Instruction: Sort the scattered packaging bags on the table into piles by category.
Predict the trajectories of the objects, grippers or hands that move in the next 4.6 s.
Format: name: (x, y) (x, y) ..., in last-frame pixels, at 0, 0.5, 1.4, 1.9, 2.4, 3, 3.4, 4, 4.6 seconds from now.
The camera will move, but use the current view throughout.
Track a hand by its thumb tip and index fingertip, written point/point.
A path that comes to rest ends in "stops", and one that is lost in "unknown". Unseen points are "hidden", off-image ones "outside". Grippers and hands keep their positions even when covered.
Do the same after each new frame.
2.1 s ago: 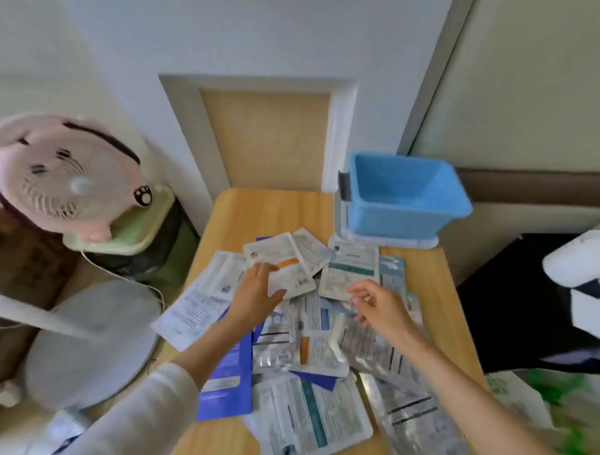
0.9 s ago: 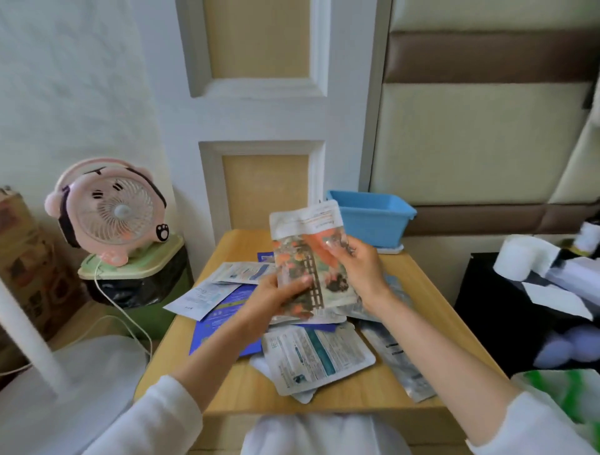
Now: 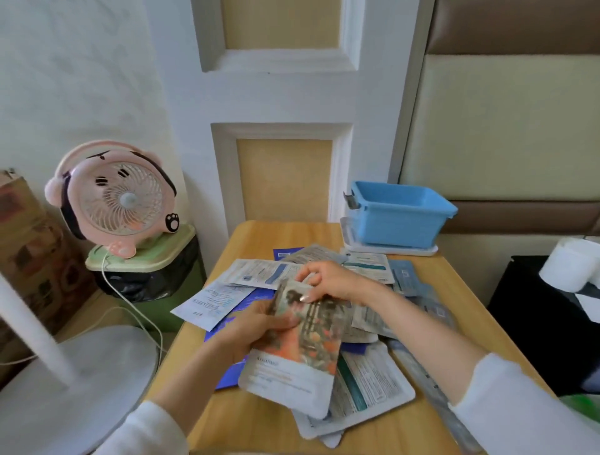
orange illustrated mask packet: (298, 345) (272, 334) (272, 342) (272, 342) (272, 342) (272, 342) hidden hidden hidden
teal illustrated mask packet: (367, 267) (362, 270) (324, 286) (342, 275) (346, 289) (277, 325) (272, 324) (240, 343) (240, 343)
blue illustrated mask packet: (265, 274) (265, 274) (265, 274) (265, 274) (265, 274) (265, 274) (265, 274) (274, 266) (267, 295)
left hand: (303, 324)/(300, 321) (302, 334)/(291, 308) (304, 288)/(306, 291) (300, 273)/(288, 293) (308, 286)/(311, 288) (262, 317)/(245, 320) (263, 318)/(242, 295) (277, 348)/(275, 318) (243, 296)/(253, 295)
right hand: (306, 298)/(298, 286) (363, 288)/(370, 259) (356, 251)/(350, 249) (327, 374)/(301, 385) (340, 309)/(338, 284) (296, 320)/(312, 330) (294, 312)/(315, 325) (299, 262)/(297, 268) (270, 247)/(279, 250)

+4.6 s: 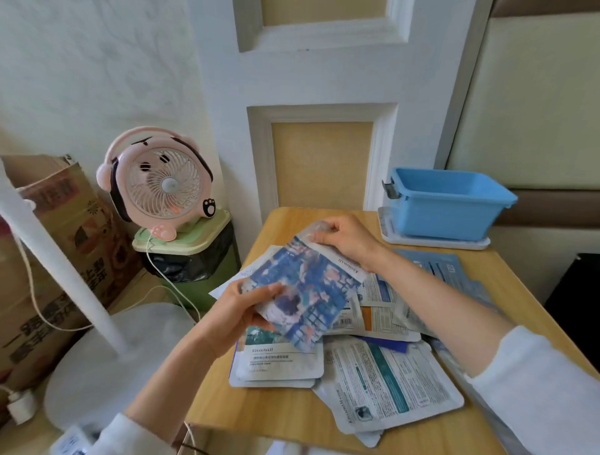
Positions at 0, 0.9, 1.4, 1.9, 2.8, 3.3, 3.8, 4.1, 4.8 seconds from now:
blue illustrated mask packet: (305, 286) (278, 332) (279, 340) (279, 340) hidden hidden hidden hidden hidden
orange illustrated mask packet: (289, 262) (289, 262) (295, 234) (291, 263) (284, 338) (273, 384) (285, 338) (284, 335) (291, 339)
plain white mask packet: (234, 281) (234, 281) (234, 281) (234, 281) (232, 243) (277, 333) (334, 268) (379, 319) (370, 332)
left hand: (283, 288)/(291, 285) (312, 311)/(315, 272) (316, 322)/(311, 284) (291, 258)/(287, 258) (215, 237)/(211, 247) (262, 277)/(257, 289) (283, 298)/(260, 275) (278, 317)/(238, 312) (282, 324)/(254, 312)
right hand: (308, 236)/(316, 240) (349, 275)/(331, 259) (342, 226)/(335, 236) (334, 267)/(335, 268) (269, 340)/(261, 309) (312, 295)/(300, 290) (352, 252)/(349, 246) (388, 292)/(379, 286) (377, 299)/(369, 293)

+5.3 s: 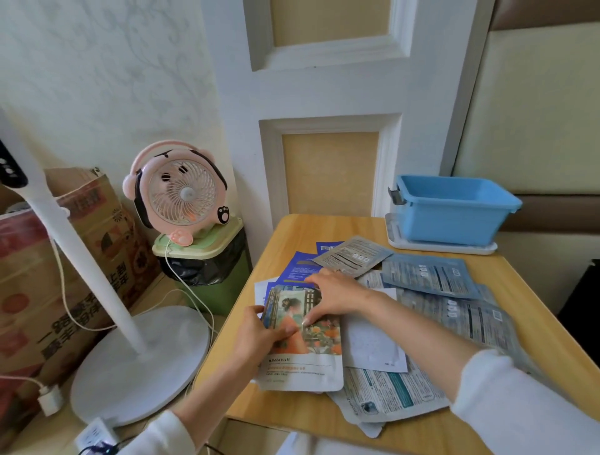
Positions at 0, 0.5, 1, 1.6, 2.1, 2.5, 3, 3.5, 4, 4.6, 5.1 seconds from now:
orange illustrated mask packet: (302, 338) (304, 341) (241, 277) (279, 343) (266, 353) (263, 352) (263, 352) (263, 352) (263, 352) (263, 352) hidden
plain white mask packet: (373, 340) (373, 340) (373, 340) (373, 340) (392, 284) (345, 328) (332, 364) (334, 369) stops
teal illustrated mask packet: (392, 389) (392, 389) (392, 389) (392, 389) (392, 389) (392, 389) (392, 389) (403, 326) (388, 293) (247, 314) (251, 347)
purple-bordered mask packet: (289, 277) (289, 277) (295, 331) (324, 275) (326, 277) (326, 277) (326, 277) (326, 277) (326, 277) (326, 277) (323, 268)
left hand: (295, 327)/(269, 309) (298, 327)/(275, 308) (225, 270)/(217, 272) (275, 328)/(271, 323) (333, 368)/(326, 323) (302, 365)/(308, 343) (307, 342)/(306, 345) (349, 393)/(337, 367) (364, 302)/(372, 297) (244, 305)/(225, 292) (294, 352)/(282, 306)
right hand: (302, 326)/(306, 282) (302, 311)/(303, 289) (294, 379)/(272, 363) (327, 279)/(321, 264) (373, 303)/(374, 270) (373, 323)/(347, 335) (342, 408)/(344, 406) (405, 356)/(389, 312) (411, 300)/(399, 303) (377, 301)/(369, 298) (331, 292)/(327, 282)

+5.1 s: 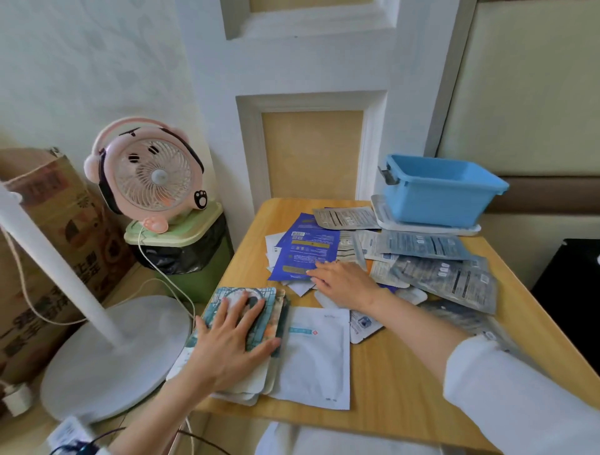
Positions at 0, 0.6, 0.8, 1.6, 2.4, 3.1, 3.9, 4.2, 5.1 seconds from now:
purple-bordered mask packet: (306, 253) (388, 297) (396, 304) (412, 372) (420, 385) stops
silver bottle-print mask packet: (469, 324) (469, 324) (469, 324) (483, 365) (494, 317) (439, 358) (501, 380) (507, 391) hidden
silver bottle-print mask packet: (529, 416) (529, 416) (529, 416) (529, 416) (529, 416) (583, 374) (514, 376) (515, 383) (504, 382)
blue illustrated mask packet: hidden hidden hidden (406, 303) (406, 303) (406, 303) (406, 303) (406, 303) (387, 296)
left hand: (275, 341)/(264, 293) (283, 341)/(267, 298) (282, 339)/(264, 310) (421, 444)/(422, 355) (436, 322)/(441, 311) (414, 346)/(410, 331) (494, 365)/(438, 318) (442, 328)/(422, 302) (446, 363)/(439, 341)
right hand: (314, 278)/(310, 267) (414, 277)/(407, 278) (432, 281)/(428, 277) (426, 343)/(435, 318) (510, 300)/(488, 298) (569, 346)/(572, 320) (495, 383)/(518, 330) (486, 355)/(500, 331) (414, 287)/(420, 296)

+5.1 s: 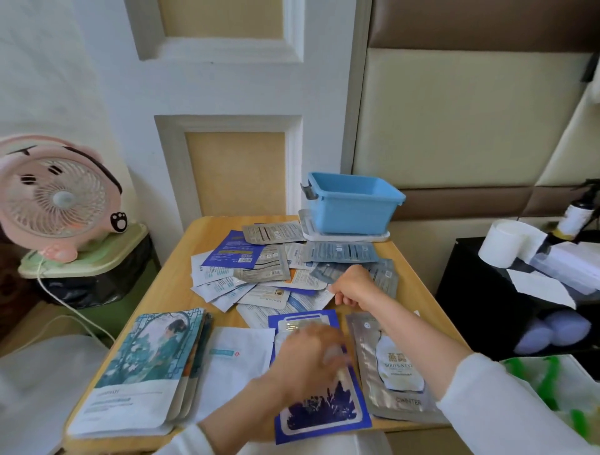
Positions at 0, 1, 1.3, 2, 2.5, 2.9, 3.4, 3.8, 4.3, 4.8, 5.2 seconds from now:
purple-bordered mask packet: (316, 375) (303, 361) (303, 361) (307, 388) (315, 375) stops
blue illustrated mask packet: (300, 302) (318, 270) (309, 217) (328, 234) (277, 267) (192, 316) (143, 358) (143, 360) (117, 367) (117, 367) hidden
teal illustrated mask packet: hidden hidden (296, 307) (296, 307) (296, 307) (296, 307) (294, 304) (267, 290) (245, 287) (134, 332) (139, 359)
left hand: (352, 357)/(349, 338) (315, 258)/(309, 261) (280, 183)/(283, 189) (333, 417)/(320, 406) (276, 286)/(264, 270) (170, 312)/(159, 330) (138, 353)/(93, 329) (181, 337)/(163, 333) (231, 273)/(242, 285) (130, 332)/(124, 328) (161, 345)/(121, 303)
right hand: (331, 292)/(335, 300) (326, 272)/(335, 285) (333, 242)/(337, 238) (343, 266)/(342, 249) (305, 243)/(302, 235) (241, 271)/(236, 264) (271, 316)/(265, 308) (274, 283)/(275, 285) (275, 237)/(282, 239) (262, 282)/(258, 276) (262, 274)/(259, 272)

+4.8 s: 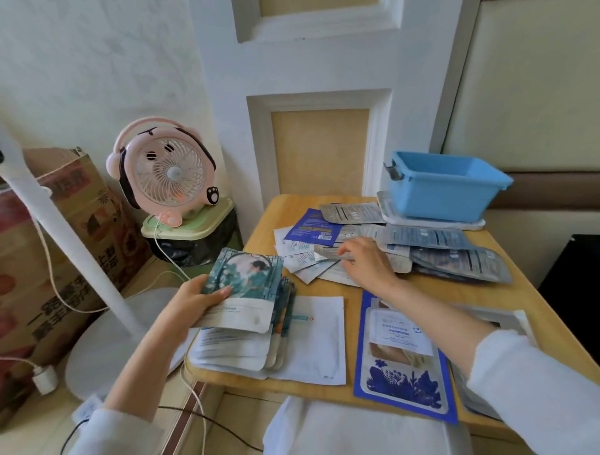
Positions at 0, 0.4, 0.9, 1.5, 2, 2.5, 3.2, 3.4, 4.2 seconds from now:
teal illustrated mask packet: (240, 289) (242, 312) (240, 310) (240, 310) (240, 310) (240, 310) (240, 310) (240, 310) hidden
silver bottle-print mask packet: (349, 242) (354, 238) (341, 209) (328, 232) (465, 341) (486, 362) stops
orange illustrated mask packet: (379, 260) (379, 260) (379, 260) (379, 260) (379, 260) (378, 259) (368, 218) (350, 224) (236, 320)
left hand: (233, 289)/(229, 285) (258, 304)/(225, 264) (279, 326)/(288, 291) (342, 265)/(342, 254) (461, 323)/(449, 317) (454, 303)/(425, 269) (352, 229)/(345, 224) (327, 233)/(327, 224) (230, 309)/(201, 290)
right hand: (344, 260)/(339, 253) (342, 252)/(338, 250) (357, 203)/(353, 212) (360, 234)/(352, 237) (439, 231)/(431, 243) (416, 277)/(409, 255) (409, 226)/(412, 229) (391, 257)/(387, 258) (384, 245)/(383, 247)

